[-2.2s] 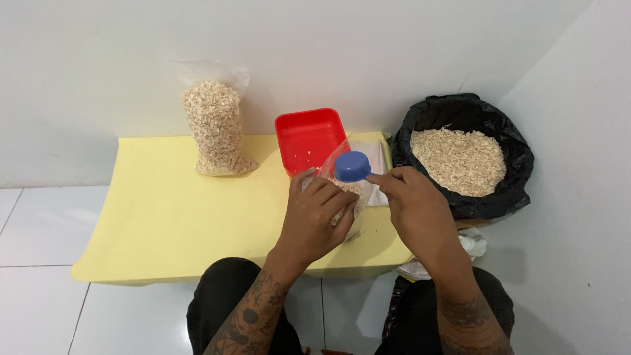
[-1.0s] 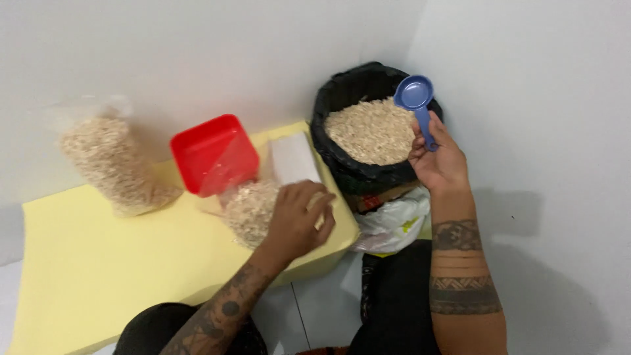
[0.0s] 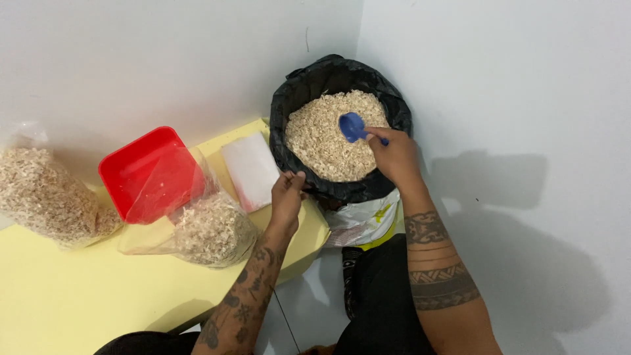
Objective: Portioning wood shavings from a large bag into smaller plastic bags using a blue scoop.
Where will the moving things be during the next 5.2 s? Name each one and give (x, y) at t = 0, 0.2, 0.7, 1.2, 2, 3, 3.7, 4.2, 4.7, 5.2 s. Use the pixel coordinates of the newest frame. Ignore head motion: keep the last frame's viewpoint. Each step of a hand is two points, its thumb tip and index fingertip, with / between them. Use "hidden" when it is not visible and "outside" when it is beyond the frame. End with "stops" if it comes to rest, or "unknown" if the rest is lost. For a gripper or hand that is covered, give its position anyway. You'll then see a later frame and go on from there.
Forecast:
blue plastic scoop: (354, 128) (330, 140) (317, 174) (324, 167) (353, 151) (361, 128) (349, 115) (307, 120) (228, 139) (186, 189)
black-lined bin of wood shavings: (339, 130) (346, 140) (347, 147) (342, 142) (342, 143) (338, 134) (334, 131) stops
left hand: (302, 175)/(303, 177) (307, 192)/(308, 196) (310, 199)/(310, 200) (307, 193)/(309, 195) (311, 193)/(311, 196) (308, 170)/(307, 172) (312, 197)/(308, 186) (191, 222)/(172, 211) (202, 253)/(201, 249) (196, 251)/(197, 249)
right hand: (371, 134)/(368, 127) (353, 145)/(345, 137) (338, 181)/(333, 176) (335, 171)/(330, 167) (374, 155)/(368, 142) (383, 140)/(380, 129) (375, 128)/(370, 119) (343, 135)/(334, 125) (276, 152)/(261, 142) (228, 194)/(220, 180)

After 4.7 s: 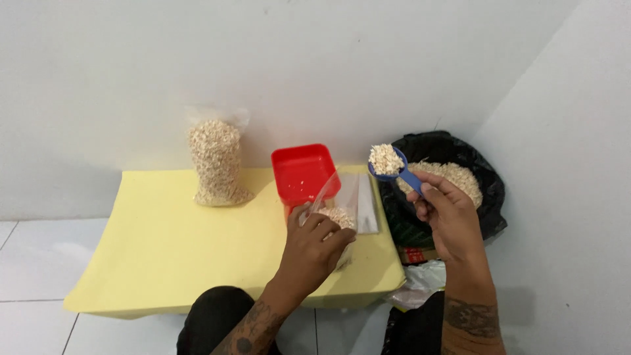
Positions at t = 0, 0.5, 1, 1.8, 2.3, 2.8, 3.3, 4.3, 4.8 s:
blue plastic scoop: (390, 165) (349, 188) (342, 211) (344, 216) (342, 215) (341, 212) (342, 197) (454, 179) (478, 193)
partly filled clear plastic bag: (337, 223) (338, 225) (342, 236) (344, 245) (344, 246) (344, 246) (342, 234) (327, 228) (327, 228)
left hand: (347, 239)/(350, 235) (347, 235)/(346, 234) (345, 233)/(345, 231) (355, 231)/(352, 231) (353, 229)/(352, 228) (354, 228)/(351, 226) (354, 225)/(348, 218) (395, 286)/(399, 277) (409, 217)/(405, 219)
right hand: (427, 188)/(415, 176) (383, 204)/(374, 191) (369, 220)/(366, 212) (356, 217)/(349, 213) (360, 218)/(352, 214) (361, 218)/(353, 212) (376, 197)/(370, 188) (506, 203)/(495, 191) (524, 206)/(516, 199)

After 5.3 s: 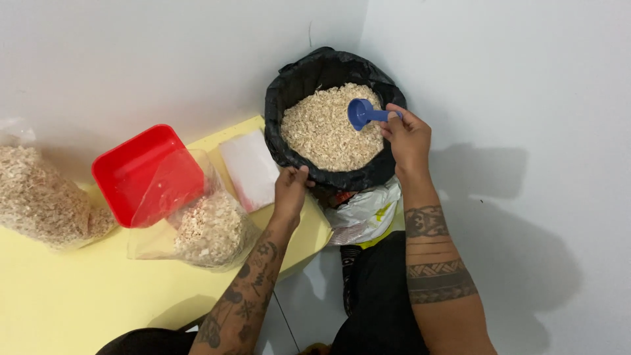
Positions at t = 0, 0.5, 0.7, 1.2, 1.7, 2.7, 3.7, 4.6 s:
blue plastic scoop: (364, 114) (381, 120) (377, 121) (355, 145) (345, 147) (348, 125) (302, 138) (214, 170)
black-lined bin of wood shavings: (334, 121) (343, 153) (343, 153) (343, 151) (344, 149) (340, 139) (333, 132) (333, 132)
left hand: (304, 166)/(306, 173) (306, 206)/(307, 207) (307, 207)/(307, 207) (309, 202)/(307, 202) (307, 202)/(308, 203) (302, 182)/(307, 183) (274, 258)/(275, 236) (115, 246)/(132, 222)
right hand: (392, 115)/(389, 106) (406, 119)/(398, 112) (394, 130)/(387, 125) (369, 147)/(363, 139) (378, 141)/(374, 136) (393, 127)/(388, 126) (351, 133)/(342, 128) (260, 142)/(253, 140)

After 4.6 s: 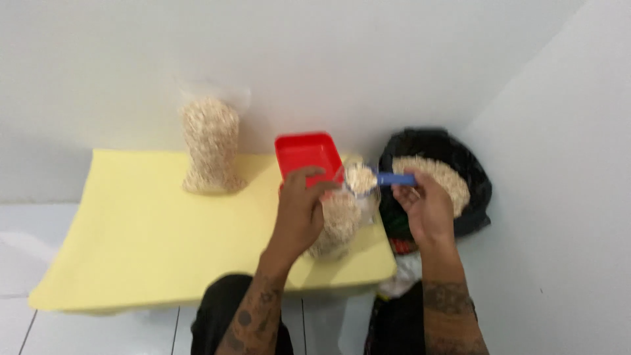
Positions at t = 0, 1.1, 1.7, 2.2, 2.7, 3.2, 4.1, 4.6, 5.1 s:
blue plastic scoop: (367, 178) (347, 203) (351, 198) (351, 186) (381, 158) (450, 169) (451, 192) (435, 217) (443, 223)
black-lined bin of wood shavings: (435, 183) (435, 183) (435, 183) (435, 183) (435, 183) (435, 183) (434, 190) (432, 210) (433, 209)
partly filled clear plastic bag: (337, 217) (336, 231) (335, 231) (336, 228) (342, 219) stops
left hand: (315, 199)/(339, 188) (327, 209)/(332, 203) (322, 203)/(330, 204) (321, 199)/(332, 192) (345, 208)/(344, 192) (443, 265)/(443, 248) (392, 202)/(384, 201) (384, 229)/(380, 227) (387, 229)/(384, 228)
right hand: (420, 174)/(408, 170) (355, 201)/(351, 199) (370, 200)/(361, 197) (401, 186)/(397, 179) (429, 157)/(423, 155) (494, 188)/(489, 184) (470, 205)/(469, 199) (459, 227)/(451, 219) (464, 238)/(458, 231)

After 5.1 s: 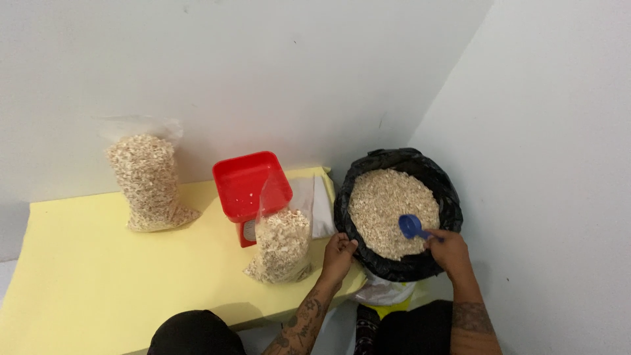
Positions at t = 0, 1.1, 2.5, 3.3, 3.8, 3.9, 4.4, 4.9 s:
blue plastic scoop: (412, 227) (384, 225) (402, 211) (406, 203) (407, 196) (407, 193) (374, 175) (312, 196)
black-lined bin of wood shavings: (397, 214) (401, 208) (398, 215) (398, 193) (400, 187) stops
left hand: (354, 241)/(352, 240) (360, 247)/(360, 245) (355, 248)/(355, 251) (362, 213)/(357, 212) (361, 254)/(362, 232) (356, 257)/(357, 237) (286, 232)/(289, 209) (268, 226)/(282, 215)
right hand: (434, 240)/(428, 234) (387, 236)/(389, 234) (422, 223)/(416, 235) (423, 217)/(420, 212) (426, 211)/(423, 206) (428, 210)/(422, 206) (401, 194)/(395, 187) (341, 211)/(335, 198)

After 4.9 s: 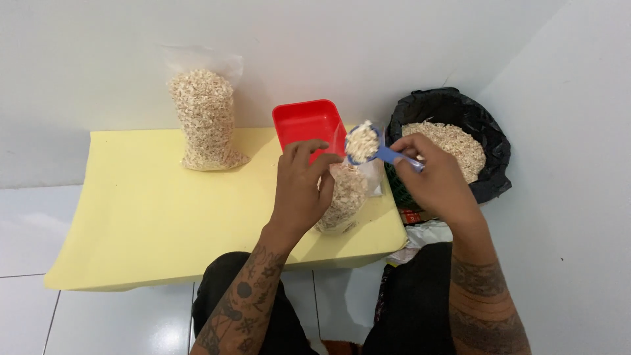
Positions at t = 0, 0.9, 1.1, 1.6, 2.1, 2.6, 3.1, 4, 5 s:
blue plastic scoop: (369, 146) (342, 178) (345, 168) (348, 165) (356, 141) (436, 131) (453, 142) (468, 172) (443, 192)
black-lined bin of wood shavings: (447, 148) (447, 148) (447, 148) (447, 148) (447, 148) (447, 148) (447, 148) (447, 163) (440, 173)
partly filled clear plastic bag: (342, 193) (338, 200) (337, 199) (339, 197) (341, 189) (329, 190) stops
left hand: (324, 172)/(340, 162) (326, 165)/(333, 165) (325, 163)/(333, 165) (325, 161)/(332, 162) (333, 185)/(337, 163) (395, 248)/(406, 234) (399, 220)/(396, 200) (396, 198)/(396, 203) (393, 211)/(394, 213)
right hand: (399, 163)/(393, 150) (370, 168)/(358, 165) (376, 157)/(364, 157) (381, 159)/(370, 155) (411, 133)/(401, 128) (487, 142)/(478, 134) (496, 143)/(485, 134) (476, 180)/(475, 175) (441, 202)/(439, 207)

